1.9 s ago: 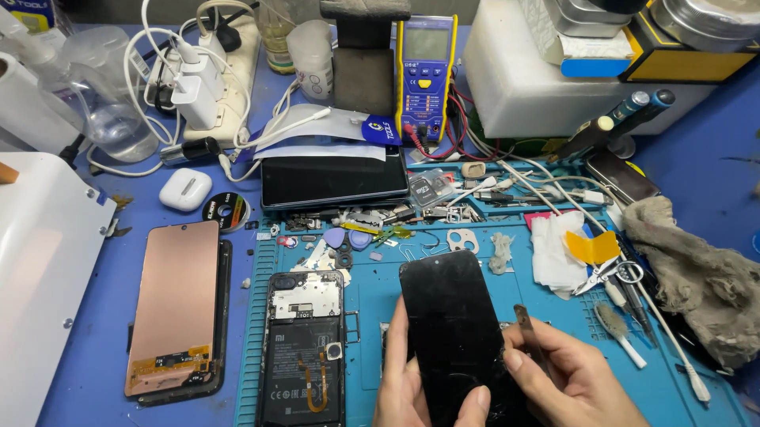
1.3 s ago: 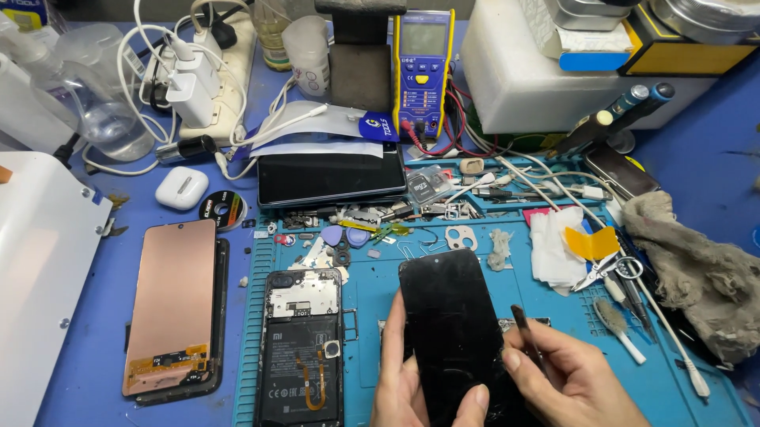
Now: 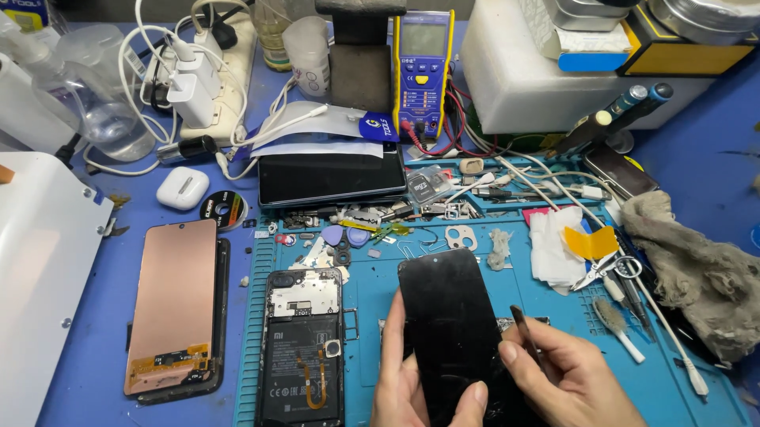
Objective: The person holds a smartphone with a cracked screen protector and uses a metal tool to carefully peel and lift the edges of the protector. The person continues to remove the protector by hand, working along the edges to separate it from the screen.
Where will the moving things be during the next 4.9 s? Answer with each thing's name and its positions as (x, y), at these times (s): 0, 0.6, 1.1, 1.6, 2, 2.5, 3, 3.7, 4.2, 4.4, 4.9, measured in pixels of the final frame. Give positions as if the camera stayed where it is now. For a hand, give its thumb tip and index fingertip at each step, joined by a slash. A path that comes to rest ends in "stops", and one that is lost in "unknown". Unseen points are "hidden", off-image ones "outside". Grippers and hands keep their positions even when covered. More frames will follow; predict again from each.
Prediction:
metal scalpel: (528, 340) (532, 342) (556, 346) (549, 354) (544, 363) (608, 366) (585, 359) (555, 350) stops
left hand: (482, 379)/(401, 289) (483, 384)/(403, 288) (478, 386)/(406, 296) (479, 385)/(417, 292) stops
right hand: (506, 347)/(507, 363) (508, 346)/(511, 369) (535, 343)/(521, 369) (519, 355)/(528, 374) (522, 359)/(530, 369) (572, 355)/(576, 361) (612, 366)/(626, 376) (517, 345)/(522, 360) (521, 350)/(525, 363) (525, 352)/(529, 373) (537, 354)/(531, 376)

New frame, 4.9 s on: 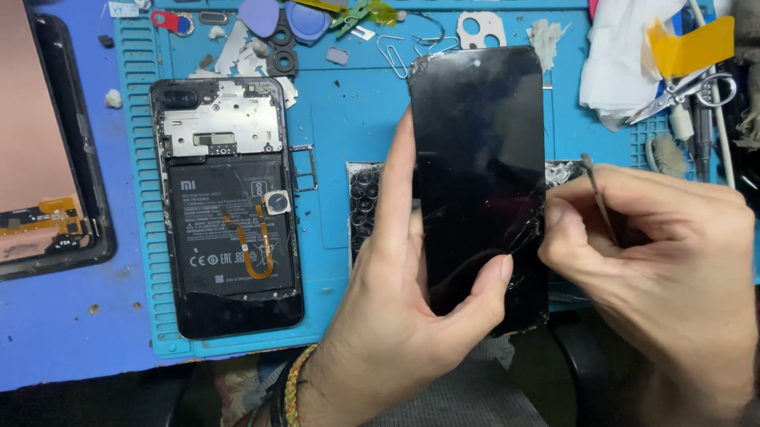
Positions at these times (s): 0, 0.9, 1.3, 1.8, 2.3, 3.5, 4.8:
black smartphone with cracked screen protector: (481, 192) (475, 189) (475, 191) (469, 187) (469, 188) (475, 195) (464, 192)
metal scalpel: (601, 205) (654, 195) (574, 199) (559, 183) (633, 209) (562, 206) (554, 196)
left hand: (503, 263)/(411, 110) (504, 260)/(407, 109) (526, 240)/(394, 94) (523, 239)/(393, 105) (522, 240)/(394, 107) (528, 248)/(406, 109) (525, 238)/(398, 109)
right hand: (574, 206)/(560, 236) (578, 207)/(562, 217) (527, 204)/(529, 219) (528, 201)/(530, 213) (603, 219)/(597, 236) (524, 208)/(513, 220) (513, 202)/(513, 217)

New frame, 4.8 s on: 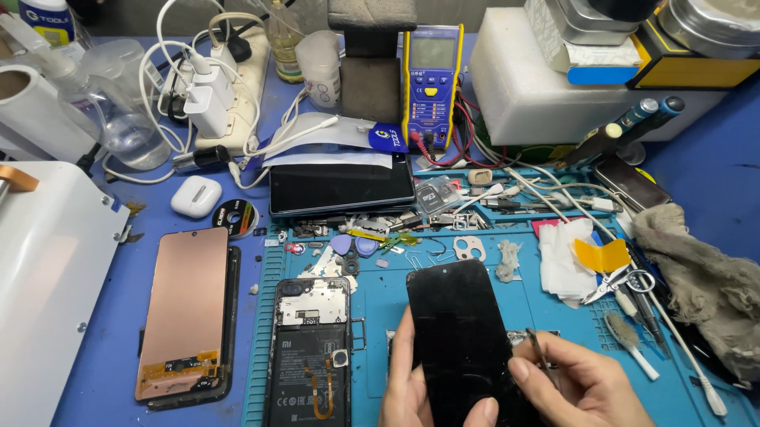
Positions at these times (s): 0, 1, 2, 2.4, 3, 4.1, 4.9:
metal scalpel: (544, 359) (538, 373) (577, 372) (560, 373) (558, 380) (584, 377) outside
left hand: (497, 384)/(421, 298) (489, 386)/(415, 297) (485, 398)/(418, 303) (486, 398)/(426, 301) (491, 402)/(425, 302) (489, 399)/(422, 303) (480, 392)/(422, 304)
right hand: (514, 363)/(517, 376) (523, 376)/(509, 378) (544, 376)/(535, 370) (530, 381)/(542, 398) (534, 381)/(548, 403) (545, 385)/(543, 376) (663, 420)/outside

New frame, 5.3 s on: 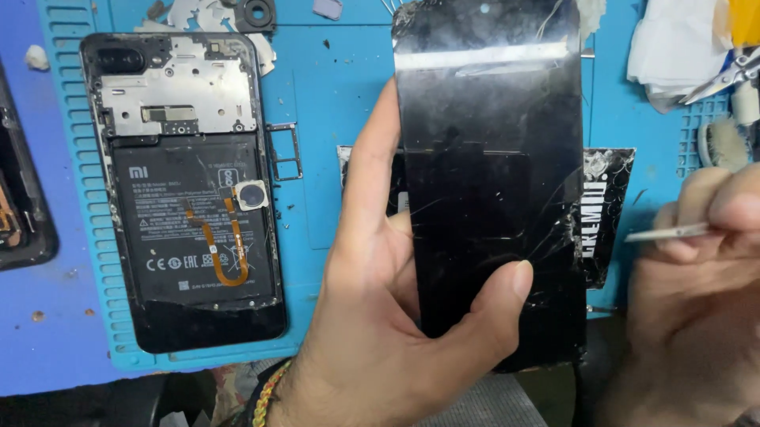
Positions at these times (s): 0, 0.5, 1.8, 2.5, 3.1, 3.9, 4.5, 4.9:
black smartphone with cracked screen protector: (494, 181) (491, 178) (486, 175) (498, 201) (502, 210) (495, 188) (489, 209) (466, 168)
metal scalpel: (701, 230) (685, 214) (666, 216) (696, 216) (698, 214) (690, 224) (755, 246) (714, 203)
left hand: (524, 271)/(400, 79) (524, 264)/(407, 75) (521, 264)/(401, 80) (526, 279)/(415, 83) (524, 279)/(429, 83) (518, 264)/(418, 78) (538, 269)/(405, 81) (387, 158)/(393, 106)
right hand: outside/(737, 232) (736, 214)/(707, 199) (706, 199)/(675, 182) (692, 195)/(711, 172) (682, 193)/(697, 177) (721, 207)/(707, 181) (707, 212)/(743, 202) (635, 191)/(659, 203)

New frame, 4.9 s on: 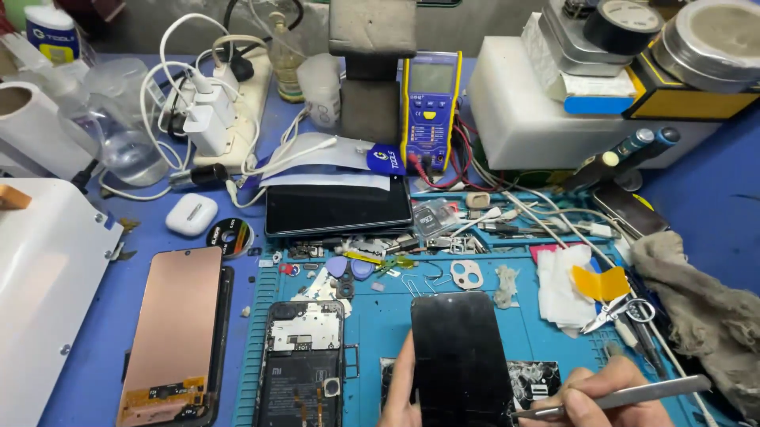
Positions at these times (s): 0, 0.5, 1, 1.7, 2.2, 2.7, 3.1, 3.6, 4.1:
black smartphone with cracked screen protector: (464, 372) (467, 371) (467, 388) (462, 381) (461, 379) (463, 376) (451, 374) stops
metal scalpel: (617, 399) (596, 384) (610, 397) (599, 415) (585, 396) (587, 396) outside (617, 402) (599, 405)
left hand: (413, 365)/(416, 329) (438, 382)/(420, 329) (488, 425)/(424, 326) (477, 418)/(424, 326) (475, 420)/(425, 325) (477, 420)/(423, 325) (465, 408)/(418, 321) (471, 414)/(416, 324) (472, 415)/(416, 325)
right hand: (570, 390)/(588, 399) (564, 379)/(574, 382) (578, 384)/(590, 387) (596, 403)/(604, 392) (570, 377)/(583, 374) (577, 382)/(588, 375) outside/(567, 417) (634, 403)/(603, 394) (600, 390)/(613, 382)

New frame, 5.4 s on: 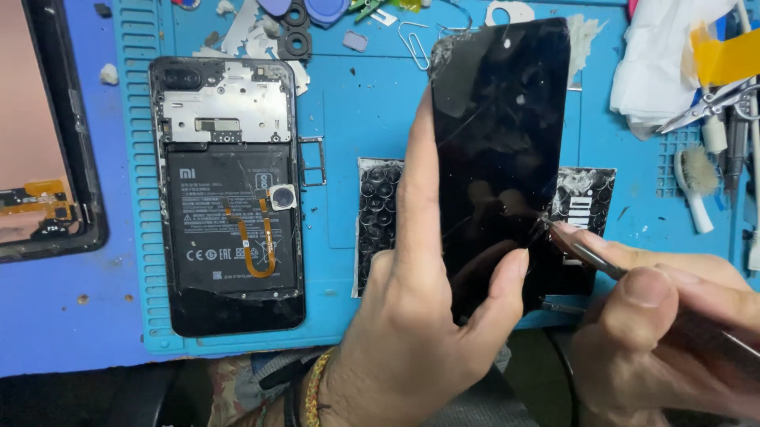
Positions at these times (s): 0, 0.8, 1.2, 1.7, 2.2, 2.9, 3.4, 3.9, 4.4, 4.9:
black smartphone with cracked screen protector: (496, 178) (506, 182) (508, 190) (503, 190) (502, 193) (536, 202) (538, 198) (494, 189) (497, 187) (501, 185)
metal scalpel: (659, 299) (597, 201) (596, 206) (698, 228) (647, 223) (584, 217) (589, 214) (753, 166) (718, 165) (708, 188)
left hand: (517, 261)/(426, 112) (563, 242)/(428, 89) (564, 238)/(435, 80) (563, 236)/(440, 88) (572, 231)/(442, 81) (605, 225)/(443, 42) (604, 224)/(440, 36) (554, 244)/(436, 88) (550, 234)/(428, 91) (557, 230)/(429, 81)
right hand: (668, 251)/(670, 273) (512, 226)/(510, 201) (530, 211)/(527, 211) (585, 233)/(573, 232) unknown

